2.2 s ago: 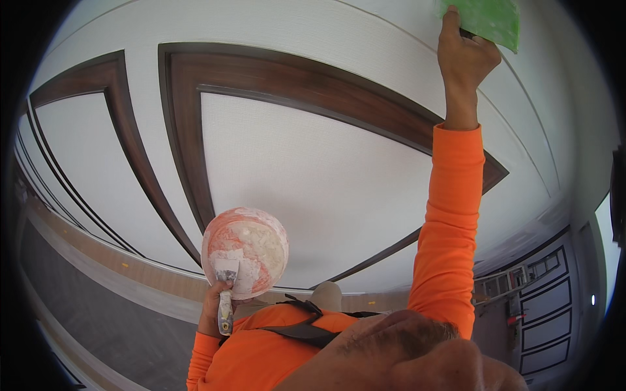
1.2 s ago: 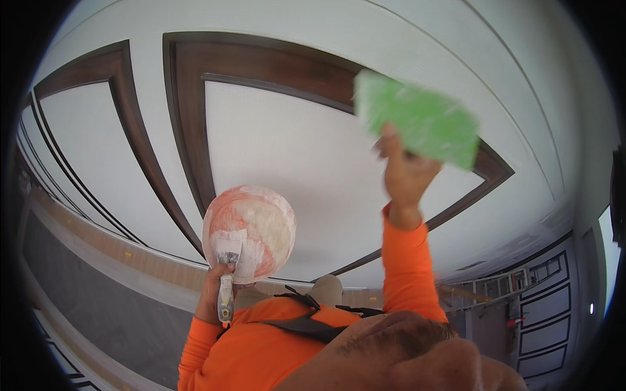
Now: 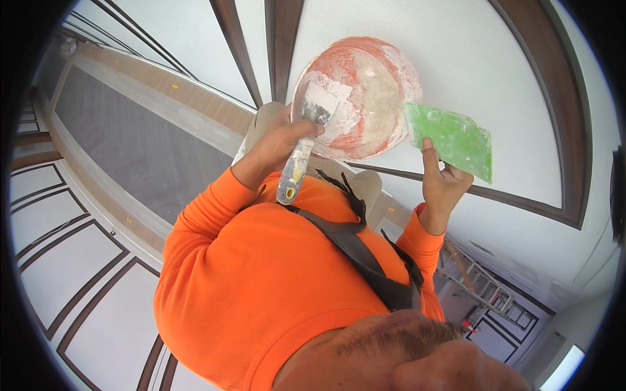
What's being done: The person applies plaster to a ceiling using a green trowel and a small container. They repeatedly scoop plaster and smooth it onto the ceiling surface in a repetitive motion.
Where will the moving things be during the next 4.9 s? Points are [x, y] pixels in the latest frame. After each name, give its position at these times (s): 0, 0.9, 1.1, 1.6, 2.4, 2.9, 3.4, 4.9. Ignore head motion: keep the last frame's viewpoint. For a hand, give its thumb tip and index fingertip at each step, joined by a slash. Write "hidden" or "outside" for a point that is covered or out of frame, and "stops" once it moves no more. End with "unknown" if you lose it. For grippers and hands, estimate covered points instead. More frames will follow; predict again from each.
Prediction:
green plastic trowel: [450, 140] [407, 103] [411, 102] [404, 101] [473, 153] hidden hidden hidden
red plaster bowl: [356, 99] [352, 101] [356, 98] [353, 99] [349, 101] [315, 116] stops
putty knife with gray handle: [305, 143] [308, 143] [311, 140] [310, 141] [303, 137] [284, 150] stops
left hand: [319, 126]/[324, 110] [321, 130]/[326, 111] [321, 129]/[325, 112] [321, 128]/[325, 112] [313, 121]/[324, 119] [288, 137]/[296, 129] stops
right hand: [428, 141]/[435, 135] [391, 114]/[396, 109] [396, 113]/[399, 109] [390, 113]/[393, 107] [480, 130]/[493, 122] unknown

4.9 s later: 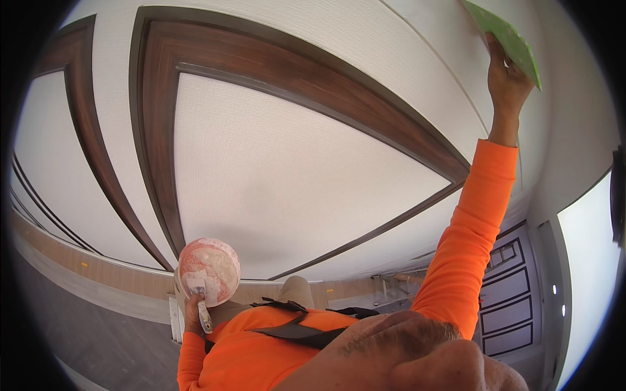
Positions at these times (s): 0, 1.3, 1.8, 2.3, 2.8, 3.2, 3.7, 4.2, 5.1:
green plastic trowel: [507, 40] [507, 29] [508, 20] [512, 21] [452, 147] [317, 226] [309, 250] [265, 235] [281, 262]
red plaster bowl: [208, 272] [208, 271] [209, 271] [208, 271] [204, 269] [204, 266] [228, 256] stops
left hand: [199, 296]/[201, 287] [199, 295]/[201, 287] [200, 295]/[201, 286] [200, 295]/[201, 285] [198, 293]/[201, 285] [199, 297]/[200, 280] [207, 290]/[208, 277] stops
right hand: [488, 35]/[498, 29] [489, 29]/[497, 22] [485, 18]/[494, 11] [476, 7]/outside [425, 133]/[432, 129] [302, 230]/[302, 224] [292, 254]/[295, 248] [264, 251]/[263, 242] [283, 257]/[280, 243]

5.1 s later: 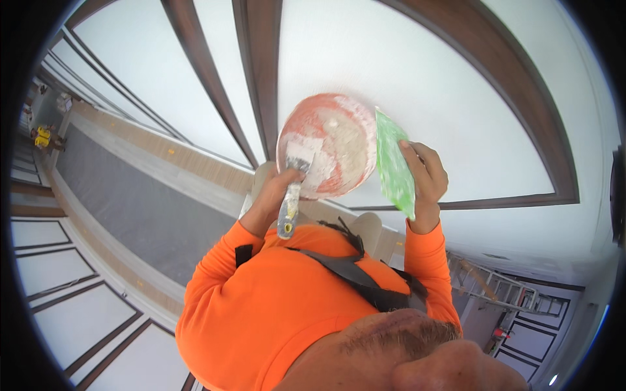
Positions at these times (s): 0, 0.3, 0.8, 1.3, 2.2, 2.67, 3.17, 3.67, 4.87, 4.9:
green plastic trowel: [394, 163] [555, 150] [490, 114] [381, 146] [370, 156] [373, 145] [374, 151] [366, 147] hidden hidden
red plaster bowl: [328, 146] [317, 156] [326, 152] [342, 133] [342, 136] [342, 135] [341, 134] [343, 133] [306, 175] [305, 174]
putty knife with gray handle: [294, 188] [285, 191] [293, 191] [300, 178] [300, 180] [298, 179] [299, 180] [299, 180] [280, 200] [280, 200]
left hand: [301, 174]/[306, 165] [289, 181]/[293, 167] [297, 178]/[301, 167] [309, 162]/[311, 137] [309, 167]/[310, 139] [307, 167]/[310, 140] [307, 167]/[310, 143] [309, 167]/[312, 142] [282, 192]/[288, 183] [282, 192]/[288, 183]
right hand: [398, 160]/[403, 141] [559, 129]/[569, 124] [472, 115]/[476, 99] [402, 155]/[388, 130] [396, 157]/[376, 134] [388, 152]/[377, 129] [396, 155]/[383, 131] [393, 153]/[378, 130] unknown

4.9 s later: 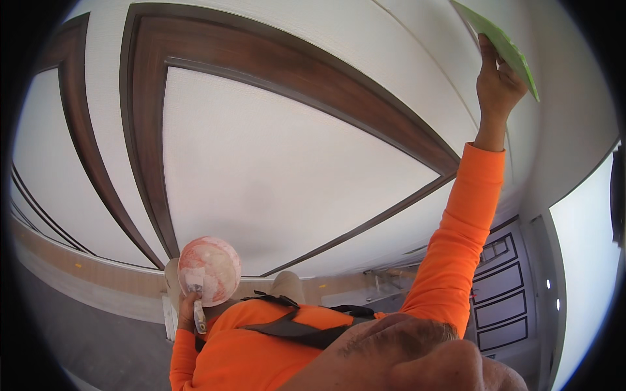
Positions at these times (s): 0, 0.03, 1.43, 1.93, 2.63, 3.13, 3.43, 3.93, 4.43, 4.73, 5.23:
green plastic trowel: [500, 44] [499, 43] [490, 23] [491, 28] [500, 52] [490, 29] [487, 22] [486, 12] [521, 43] [383, 161] [241, 252]
red plaster bowl: [209, 271] [209, 271] [207, 270] [207, 270] [206, 269] [206, 270] [207, 269] [207, 268] [206, 266] [200, 265] [197, 265]
right hand: [481, 38]/[488, 34] [480, 37]/[487, 33] [469, 21]/[478, 16] [473, 25]/[482, 20] [483, 47]/[491, 42] [471, 25]/[480, 21] [469, 21]/[478, 16] [467, 9]/[475, 2] [494, 32]/[500, 32] [354, 166]/[357, 160] [239, 263]/[238, 263]

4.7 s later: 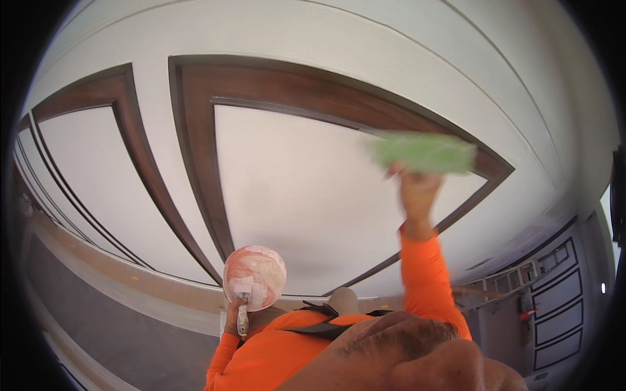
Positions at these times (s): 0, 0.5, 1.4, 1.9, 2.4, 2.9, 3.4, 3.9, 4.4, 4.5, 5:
green plastic trowel: [423, 153] [295, 263] [317, 264] [336, 254] [339, 256] [302, 249] [290, 253] [289, 276] [293, 253] [291, 256] [312, 273]
red plaster bowl: [254, 278] [250, 276] [255, 273] [255, 271] [260, 271] [264, 274] stops
right hand: [395, 161]/[397, 156] [291, 274]/[291, 275] [315, 273]/[315, 275] [332, 263]/[330, 262] [331, 266]/[332, 262] [302, 260]/[302, 255] [296, 266]/[296, 261] [305, 275]/[289, 265] [296, 265]/[293, 257] [297, 267]/[291, 257] [318, 269]/[313, 256]

